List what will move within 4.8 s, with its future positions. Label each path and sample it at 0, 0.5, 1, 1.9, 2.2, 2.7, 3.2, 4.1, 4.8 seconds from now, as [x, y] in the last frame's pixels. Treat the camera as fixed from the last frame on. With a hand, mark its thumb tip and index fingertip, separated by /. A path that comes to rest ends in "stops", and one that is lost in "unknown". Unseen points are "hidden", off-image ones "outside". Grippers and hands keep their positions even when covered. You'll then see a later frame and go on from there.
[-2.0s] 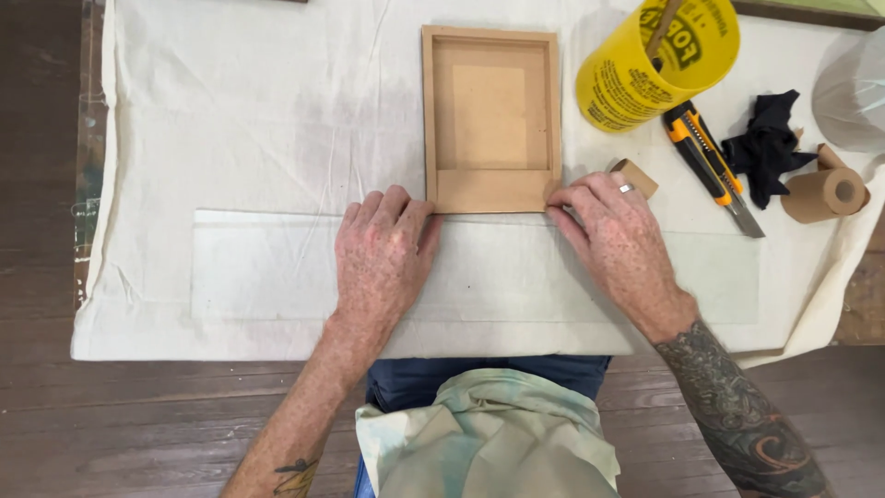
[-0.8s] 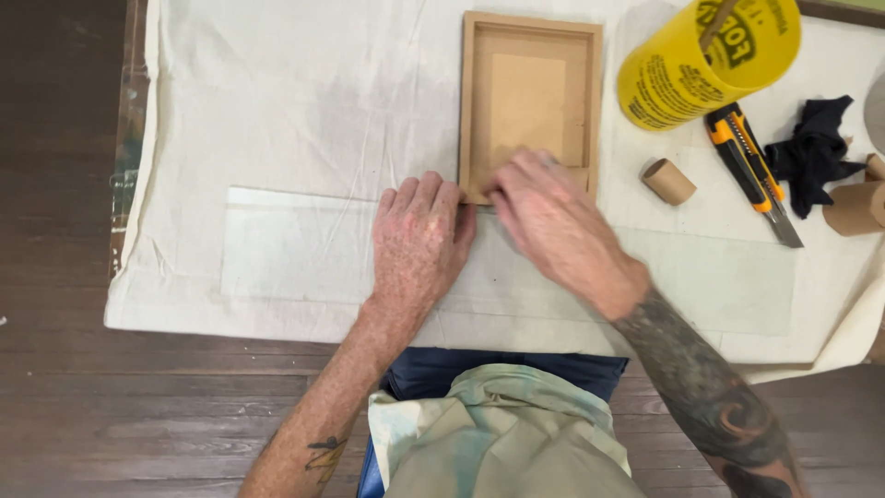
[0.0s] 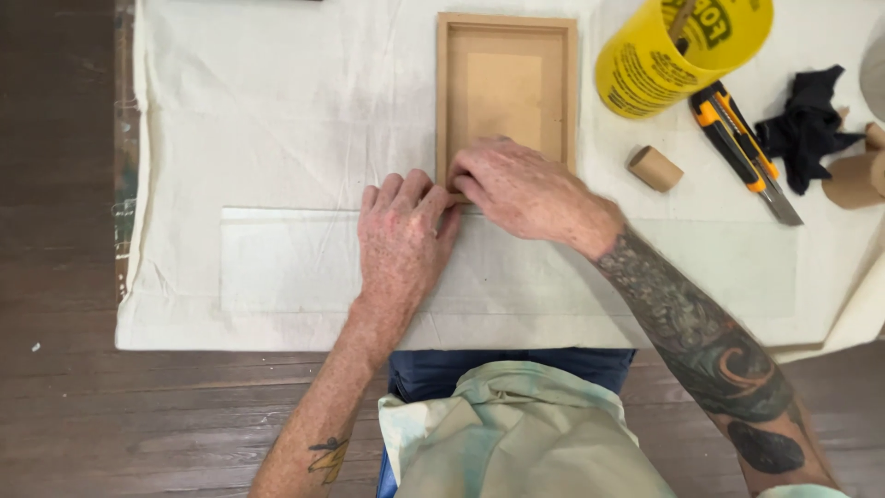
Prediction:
small wooden picture frame: [506, 111] [515, 114] [515, 116] [515, 126] [516, 123] [514, 122] [514, 122] [520, 114] [519, 107]
left hand: [452, 213]/[445, 211] [452, 205]/[447, 209] [453, 210]/[450, 198] [463, 213]/[453, 195] [460, 208]/[450, 194] [461, 215]/[452, 199] [461, 217]/[451, 201] [455, 215]/[444, 202] [454, 198]/[445, 187]
right hand: [463, 186]/[468, 192] [540, 191]/[543, 201] [563, 217]/[567, 202] [505, 226]/[505, 199] [561, 220]/[567, 205] [559, 224]/[566, 204] [565, 223]/[567, 206] [480, 211]/[465, 187] [491, 214]/[473, 196]

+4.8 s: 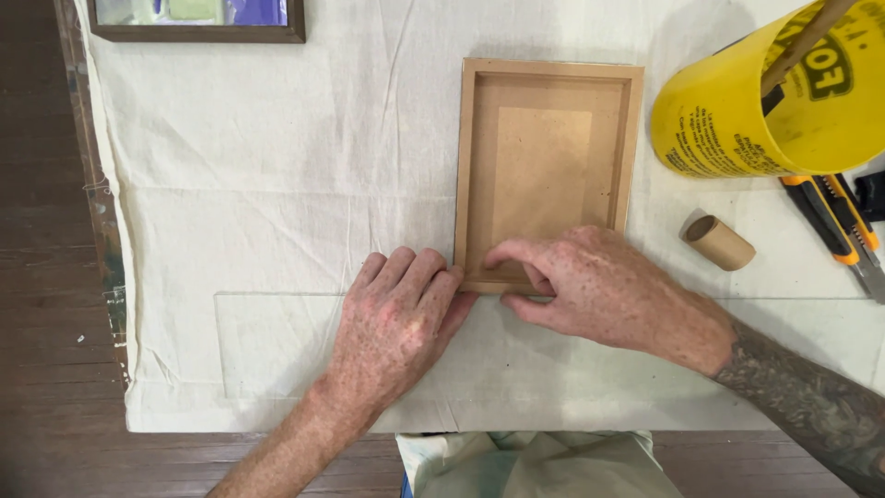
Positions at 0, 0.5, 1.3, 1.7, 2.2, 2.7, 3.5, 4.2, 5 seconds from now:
small wooden picture frame: [546, 177] [546, 176] [539, 176] [540, 175] [557, 189] [557, 189] [532, 177] [529, 170] [532, 167]
black cloth rag: [871, 194] [871, 194] [871, 194] [871, 194] [871, 194] outside [555, 257] [502, 249] [485, 269]
left hand: [466, 287]/[455, 279] [466, 286]/[454, 279] [472, 279]/[449, 287] [470, 281]/[447, 283] [483, 308]/[464, 281] [490, 352]/[470, 321] [517, 340]/[494, 295] [526, 341]/[492, 293] [545, 351]/[495, 294]
right hand: [510, 301]/[489, 273] [514, 308]/[497, 276] [605, 298]/[615, 281] [635, 310]/[637, 288] outside outside [556, 280]/[525, 258] [511, 253]/[471, 259] [465, 265]/[458, 258]

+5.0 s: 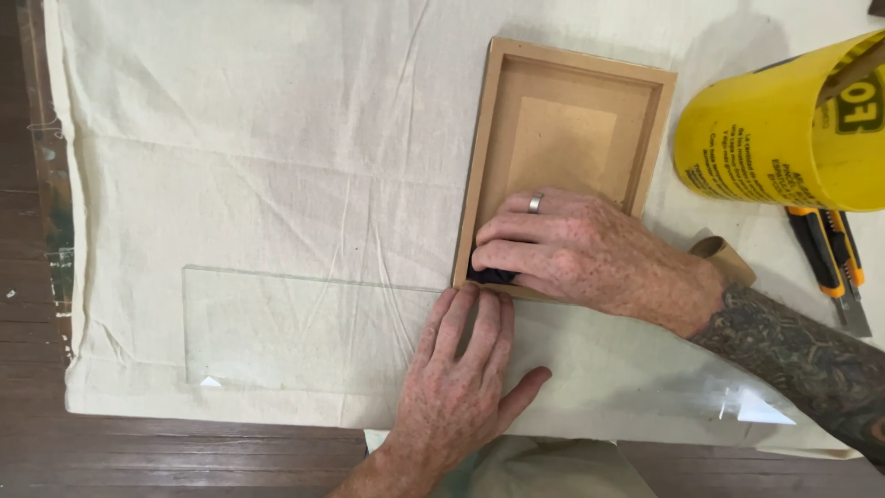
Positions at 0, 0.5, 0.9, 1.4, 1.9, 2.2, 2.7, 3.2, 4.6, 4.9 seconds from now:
small wooden picture frame: [563, 172] [563, 181] [565, 178] [561, 177] [556, 186] [553, 189] [553, 186] [548, 184] [536, 180] [539, 177]
black cloth rag: [494, 273] [509, 262] [494, 274] [490, 256] [490, 265] [531, 269] [622, 228] [594, 296] [587, 222] [596, 306]
left hand: [550, 365]/[505, 302] [553, 369]/[504, 302] [553, 369]/[506, 299] [557, 372]/[502, 300] [548, 362]/[501, 306] [537, 352]/[500, 307] [536, 354]/[497, 307] [561, 323]/[509, 299] [603, 312]/[540, 187] [605, 310]/[537, 186]
right hand: [483, 270]/[475, 262] [527, 262]/[500, 252] [494, 276]/[479, 262] [502, 241]/[480, 245] [494, 271]/[467, 269] [565, 276]/[527, 282] [647, 265]/[599, 247] [596, 283]/[570, 289] [616, 238]/[589, 213] [611, 300]/[575, 289]

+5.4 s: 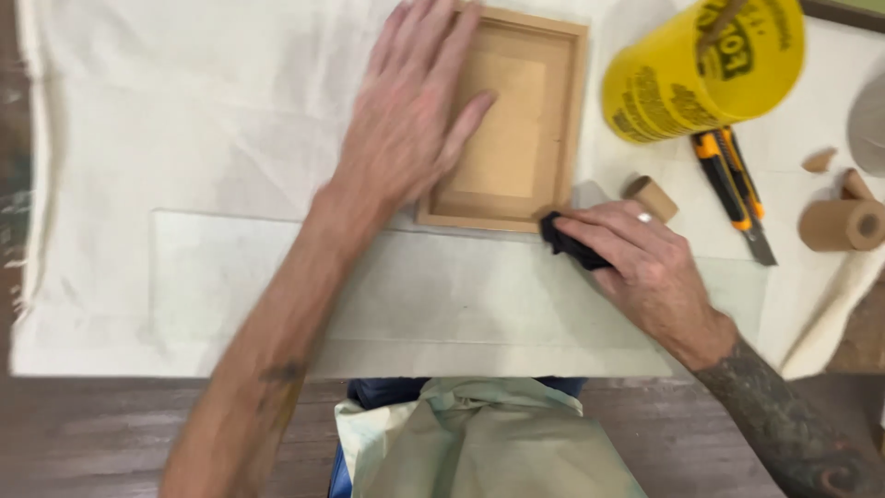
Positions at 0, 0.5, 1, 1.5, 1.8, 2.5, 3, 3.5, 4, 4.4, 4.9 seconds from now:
small wooden picture frame: [503, 119] [507, 124] [507, 126] [507, 126] [506, 126] [504, 128] [506, 126] [498, 133] [519, 147] [536, 147] [521, 128]
black cloth rag: [573, 242] [451, 248] [448, 249] [454, 229] [442, 217] [456, 171] [456, 164] [560, 228] [583, 110] [627, 235] [599, 210]
right hand: [608, 254]/[560, 222] [480, 235]/[450, 227] [472, 237]/[439, 229] [491, 206]/[431, 212] [447, 194]/[417, 197] [458, 161]/[429, 162] [469, 164]/[443, 164] [586, 219]/[541, 206] [602, 112]/[589, 47] [608, 230]/[613, 194] [593, 219]/[585, 194]

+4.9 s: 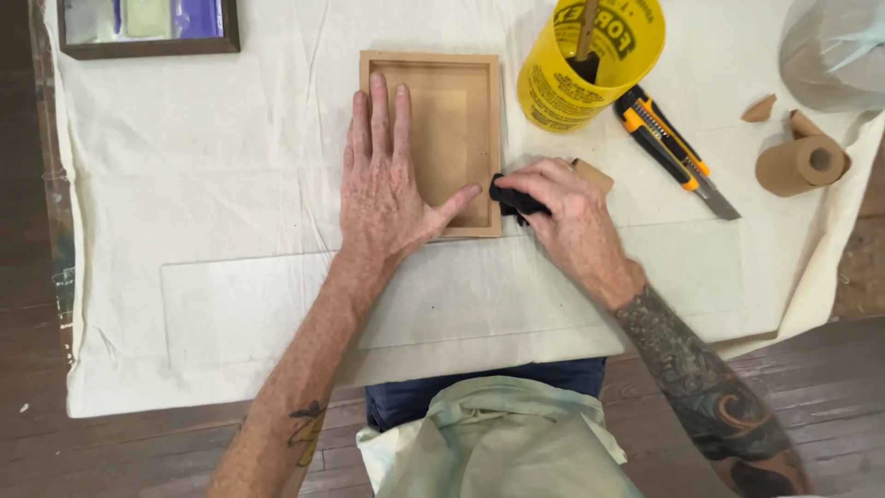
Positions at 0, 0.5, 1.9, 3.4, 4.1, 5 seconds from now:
small wooden picture frame: [430, 144] [428, 145] [427, 146] [375, 102] [408, 119] [412, 120]
black cloth rag: [517, 199] [513, 220] [518, 225] [449, 238] [424, 85] [390, 50]
left hand: [480, 186]/[398, 91] [481, 186]/[404, 91] [470, 182]/[409, 94] [292, 34]/[293, 31] [342, 30]/[329, 30] [357, 28]/[346, 8]
right hand: [516, 208]/[498, 187] [536, 222]/[498, 201] [538, 219]/[503, 202] [434, 233]/[428, 170] [419, 80]/[403, 49] [396, 57]/[379, 27]

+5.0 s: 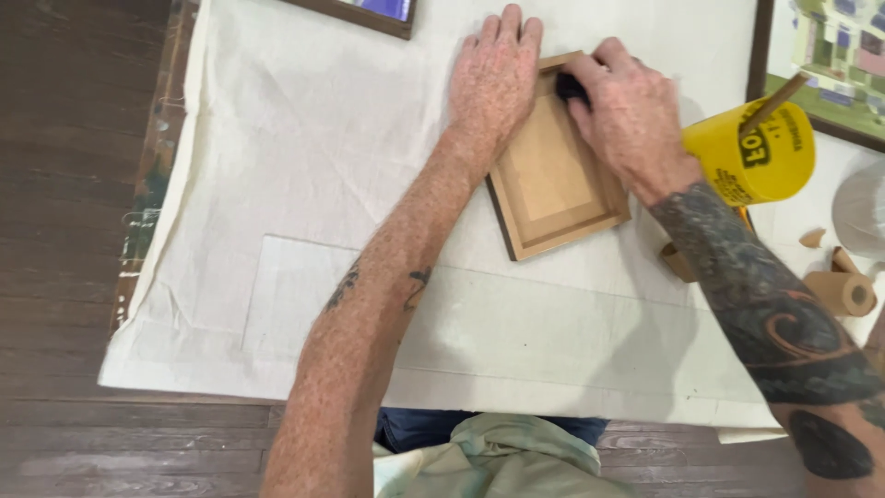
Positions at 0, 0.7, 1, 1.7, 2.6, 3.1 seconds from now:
black cloth rag: [571, 90] [587, 129] [610, 117] [551, 89] [555, 98] [494, 103]
left hand: [531, 55]/[529, 34] [547, 59]/[534, 16] [534, 45]/[530, 37] [485, 33]/[504, 27] [488, 28]/[499, 13] [479, 35]/[504, 8]
right hand: [573, 98]/[572, 67] [583, 128]/[587, 108] [598, 117]/[600, 89] [548, 101]/[545, 68] [545, 102]/[537, 81] [502, 115]/[497, 76]

